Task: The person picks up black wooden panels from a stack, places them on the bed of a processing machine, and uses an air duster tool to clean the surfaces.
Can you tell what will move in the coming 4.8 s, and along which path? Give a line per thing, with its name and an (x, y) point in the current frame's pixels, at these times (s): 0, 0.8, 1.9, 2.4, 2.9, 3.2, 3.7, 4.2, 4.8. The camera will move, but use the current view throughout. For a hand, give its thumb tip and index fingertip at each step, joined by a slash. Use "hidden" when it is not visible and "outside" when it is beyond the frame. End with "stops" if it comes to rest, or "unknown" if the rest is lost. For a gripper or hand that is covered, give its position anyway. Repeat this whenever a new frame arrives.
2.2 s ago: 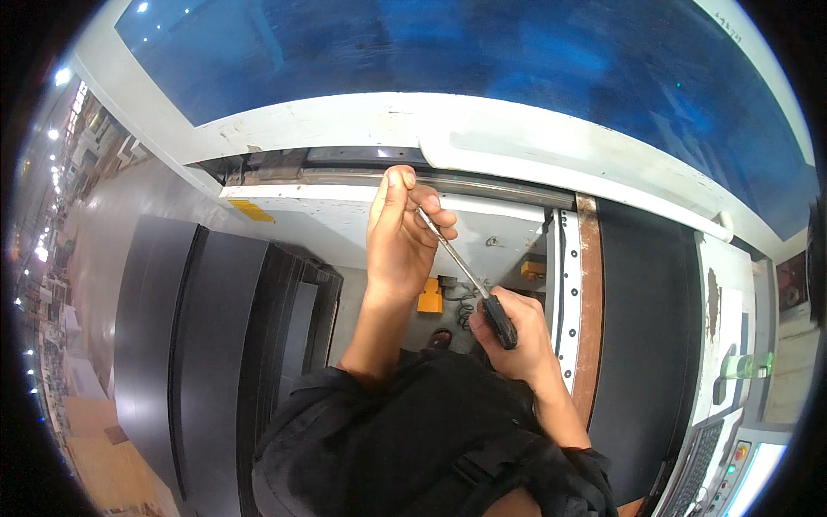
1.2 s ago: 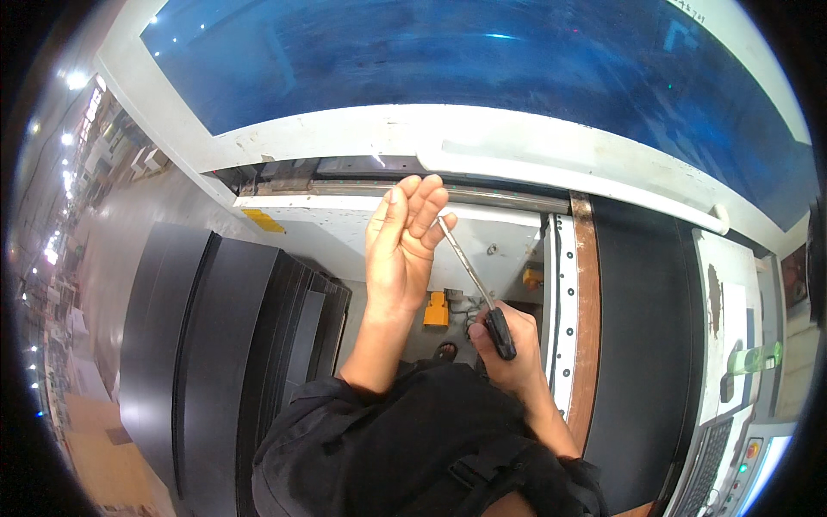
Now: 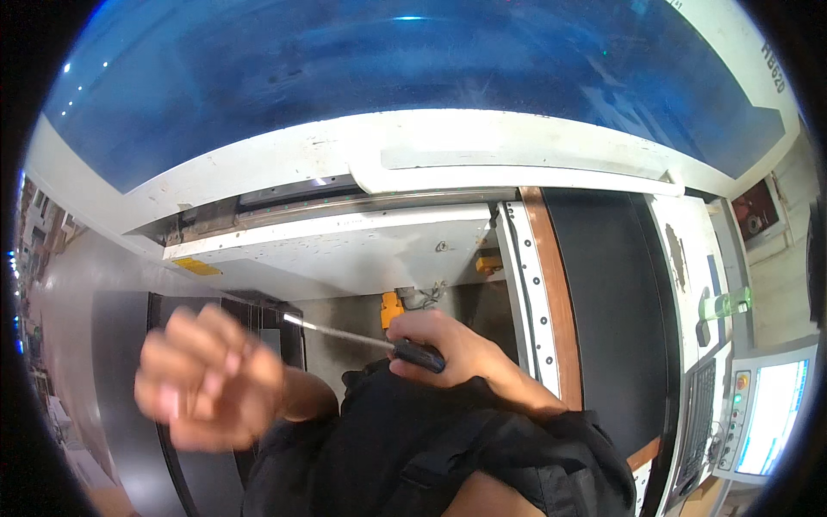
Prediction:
black air duster gun with long metal nozzle: (411, 353) (447, 307) (494, 281) (530, 282) (507, 285) (518, 250) (469, 174) (496, 161) (523, 127)
left hand: (182, 411)/(189, 389) outside unknown
right hand: (393, 363)/(397, 346) (442, 309)/(449, 301) (480, 280)/(482, 286) (515, 274)/(511, 279) (489, 279)/(488, 285) (493, 246)/(494, 244) (457, 174)/(465, 161) (477, 161)/(492, 143) (495, 139)/(509, 138)

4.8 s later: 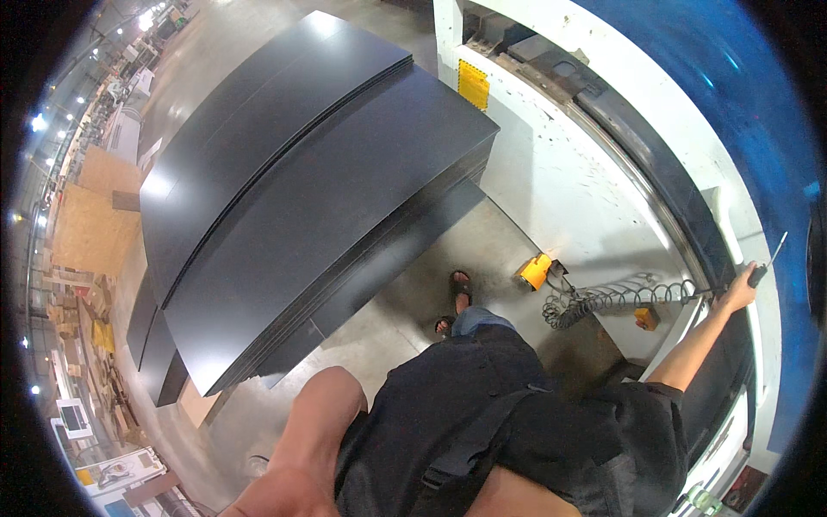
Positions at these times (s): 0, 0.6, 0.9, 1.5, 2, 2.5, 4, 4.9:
black air duster gun with long metal nozzle: (759, 273) (447, 214) (383, 253) (387, 212) (424, 228) (458, 245) (412, 249) (477, 258)
left hand: outside (253, 458)/(245, 462) (152, 453)/(165, 451) (120, 434)/(130, 429) (119, 427)/(122, 408) (145, 450)/(141, 417) (297, 230)/(309, 238) (328, 228)/(313, 211)
right hand: (746, 261)/(747, 268) (442, 225)/(455, 229) (382, 262)/(392, 257) (373, 218)/(385, 220) (409, 234)/(423, 236) (450, 259)/(454, 268) (404, 263)/(422, 266) (466, 270)/(478, 274)

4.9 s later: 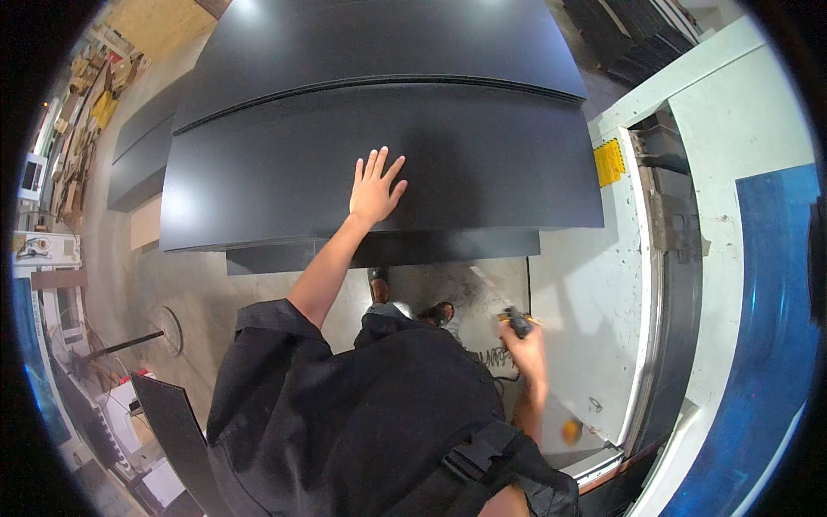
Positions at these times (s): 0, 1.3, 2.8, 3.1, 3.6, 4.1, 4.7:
black air duster gun with long metal nozzle: (517, 321) (659, 461) hidden hidden hidden hidden hidden
black wooden panel: (385, 162) (385, 162) (326, 168) (327, 174) (324, 229) (325, 250) (332, 233)
left hand: (404, 183)/(402, 156) (399, 175)/(389, 151) (190, 230)/(169, 224) (189, 234)/(170, 229) (179, 294)/(180, 301) (175, 308)/(185, 310) (181, 310)/(189, 309)
right hand: (502, 325)/(506, 332) (659, 444)/(660, 460) (461, 216)/(455, 231) (464, 218)/(458, 232) (486, 256)/(481, 262) (496, 259)/(488, 268) (496, 257)/(486, 271)

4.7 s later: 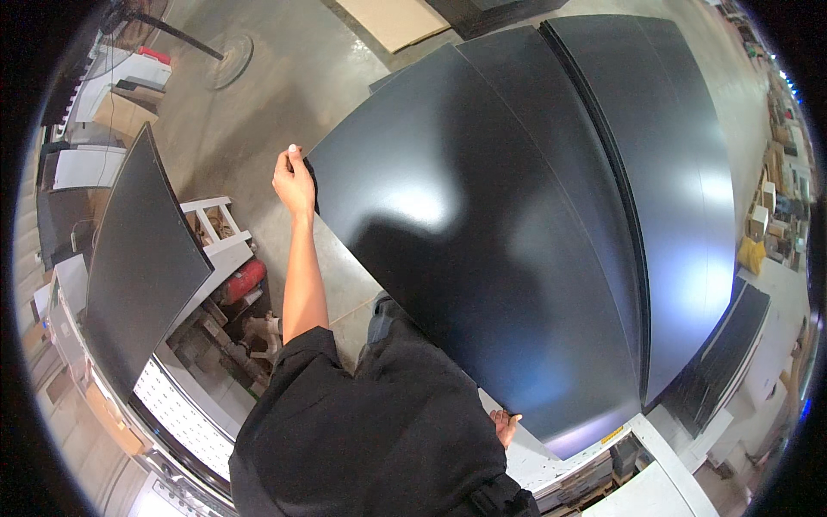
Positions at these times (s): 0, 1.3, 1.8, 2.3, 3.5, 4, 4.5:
black air duster gun with long metal nozzle: hidden outside outside outside (483, 460) (565, 438) (520, 440)
black wooden panel: (472, 252) (495, 284) (524, 298) (526, 296) (511, 280) stops
left hand: (292, 147)/(298, 150) (275, 116)/(265, 117) (507, 308)/(519, 294) (450, 347)/(494, 356) (461, 358)/(491, 354) (464, 358)/(497, 346) unknown
right hand: (522, 415)/(508, 410) (502, 405)/(494, 398) (506, 396)/(493, 388) (503, 476)/(505, 472) (479, 461)/(479, 452) (564, 435)/(563, 434) (515, 437)/(507, 435)

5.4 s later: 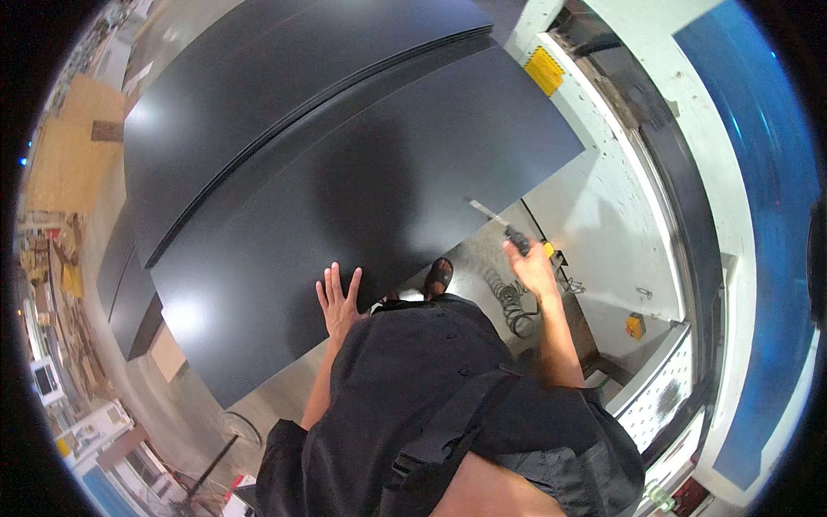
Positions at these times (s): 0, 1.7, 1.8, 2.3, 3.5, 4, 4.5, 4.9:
black air duster gun with long metal nozzle: (516, 238) (481, 375) (485, 379) (517, 414) (598, 368) (653, 324) (658, 336) (665, 334)
left hand: (375, 301)/(358, 268) (465, 279)/(453, 281) (468, 280)/(462, 275) (519, 349)/(512, 341) (583, 371)/(593, 364) (634, 323)/(639, 322) (640, 332)/(651, 335) (646, 327)/(651, 329)
right hand: (504, 244)/(510, 245) (465, 373)/(463, 376) (469, 375)/(464, 385) (505, 410)/(498, 415) (586, 446)/(583, 452) (521, 494)/(516, 503) stops

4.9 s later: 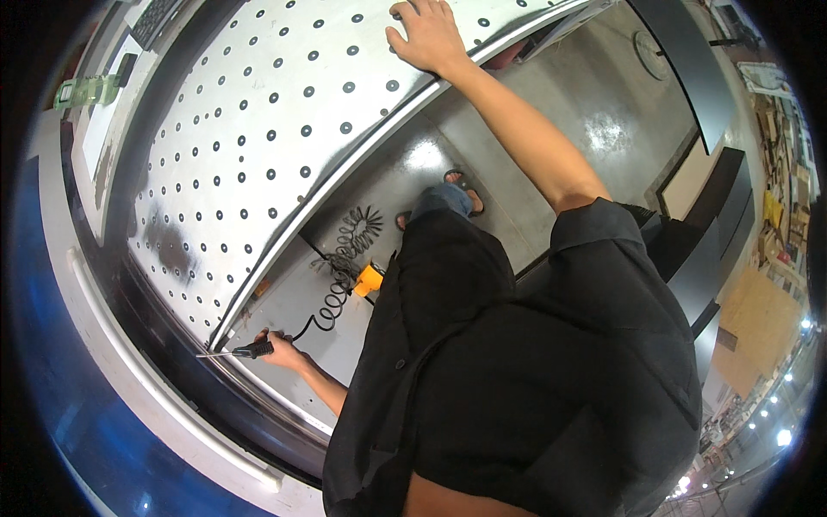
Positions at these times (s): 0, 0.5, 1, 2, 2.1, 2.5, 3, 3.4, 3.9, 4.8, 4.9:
black air duster gun with long metal nozzle: (253, 349) (261, 331) (268, 324) (300, 202) (319, 184) (275, 245) (248, 266) (236, 243) (230, 322) (201, 314) (211, 301)
black wooden panel: hidden hidden (135, 153) (135, 153) (135, 153) (135, 153) (135, 153) (142, 148) (151, 192) (167, 226) (164, 234)
left hand: (273, 330)/(264, 330) (280, 317)/(280, 318) (284, 309)/(287, 308) (280, 215)/(338, 213) (299, 198)/(357, 202) (263, 256)/(307, 234) (231, 281)/(277, 258) (217, 256)/(259, 276) (216, 330)/(249, 312) (186, 317)/(223, 314) (196, 304)/(238, 305)
right hand: (392, 32)/(401, 12) (393, 32)/(403, 10) (392, 30)/(399, 10) (415, 26)/(412, 22) (392, 32)/(387, 32) (292, 73)/(296, 75) (205, 91)/(196, 88) (186, 97)/(178, 85) (202, 96)/(189, 83) (235, 97)/(221, 84) (248, 110)/(232, 98)

